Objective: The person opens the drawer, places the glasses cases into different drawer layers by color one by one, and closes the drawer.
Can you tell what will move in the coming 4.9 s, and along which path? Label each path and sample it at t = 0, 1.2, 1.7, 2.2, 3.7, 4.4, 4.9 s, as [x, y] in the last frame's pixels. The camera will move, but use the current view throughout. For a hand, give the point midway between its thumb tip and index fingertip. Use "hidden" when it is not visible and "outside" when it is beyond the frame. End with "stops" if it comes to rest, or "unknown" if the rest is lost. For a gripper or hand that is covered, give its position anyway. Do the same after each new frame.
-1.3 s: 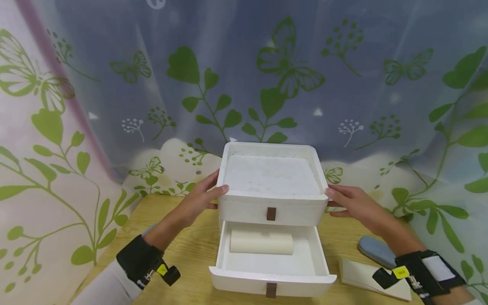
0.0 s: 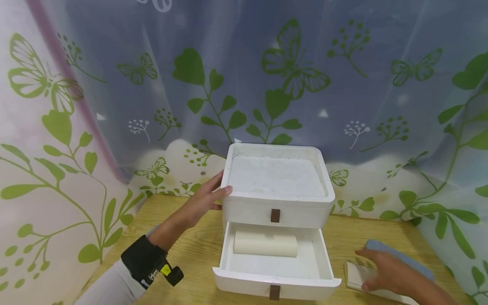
cream glasses case: [380, 283] [380, 282] [378, 280] hidden [378, 256] [371, 247] [364, 244]
right hand: [352, 263] [356, 275] [358, 269] unknown

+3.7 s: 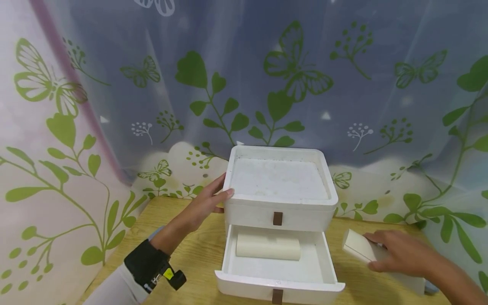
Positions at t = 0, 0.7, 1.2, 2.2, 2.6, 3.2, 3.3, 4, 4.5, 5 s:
cream glasses case: [383, 260] [375, 250] [367, 247] [327, 240] [305, 242] [290, 250] [288, 253] [283, 267] stops
right hand: [360, 244] [352, 236] [343, 236] [305, 232] [286, 235] [276, 246] [276, 250] [274, 261] stops

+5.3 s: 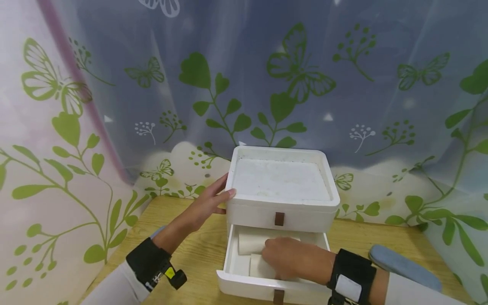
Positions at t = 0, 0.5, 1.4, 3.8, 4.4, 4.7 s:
white drawer with brown tab: [280, 273] [280, 273] [280, 273] [281, 270] [279, 256] [278, 249]
right hand: [275, 263] [269, 256] [271, 301] [280, 303] [276, 282] [276, 270]

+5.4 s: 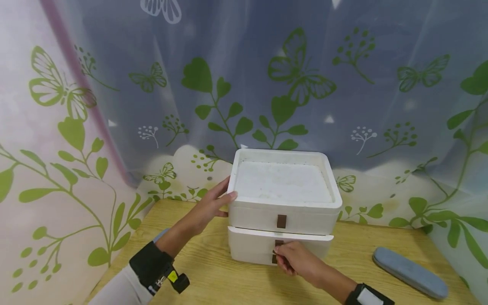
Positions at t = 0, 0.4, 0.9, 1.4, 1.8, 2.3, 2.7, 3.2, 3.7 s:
right hand: [277, 251] [276, 245] [276, 245] [279, 259] [274, 265] [275, 261] [276, 263] [278, 265] [279, 274]

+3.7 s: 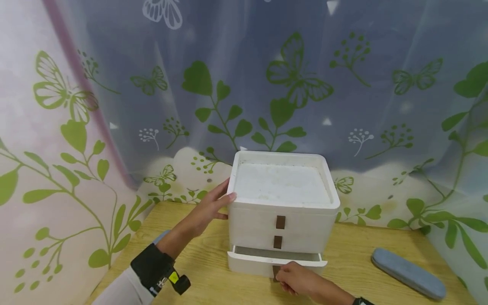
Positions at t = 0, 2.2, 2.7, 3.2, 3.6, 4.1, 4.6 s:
white drawer with brown tab: [277, 263] hidden [277, 285] stops

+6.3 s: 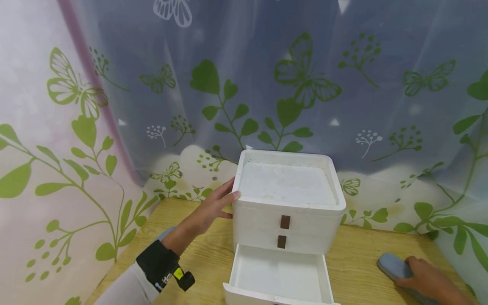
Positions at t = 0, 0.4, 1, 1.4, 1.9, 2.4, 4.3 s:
blue glasses case: hidden hidden [392, 276] [378, 274] [351, 274] [317, 271] [284, 272]

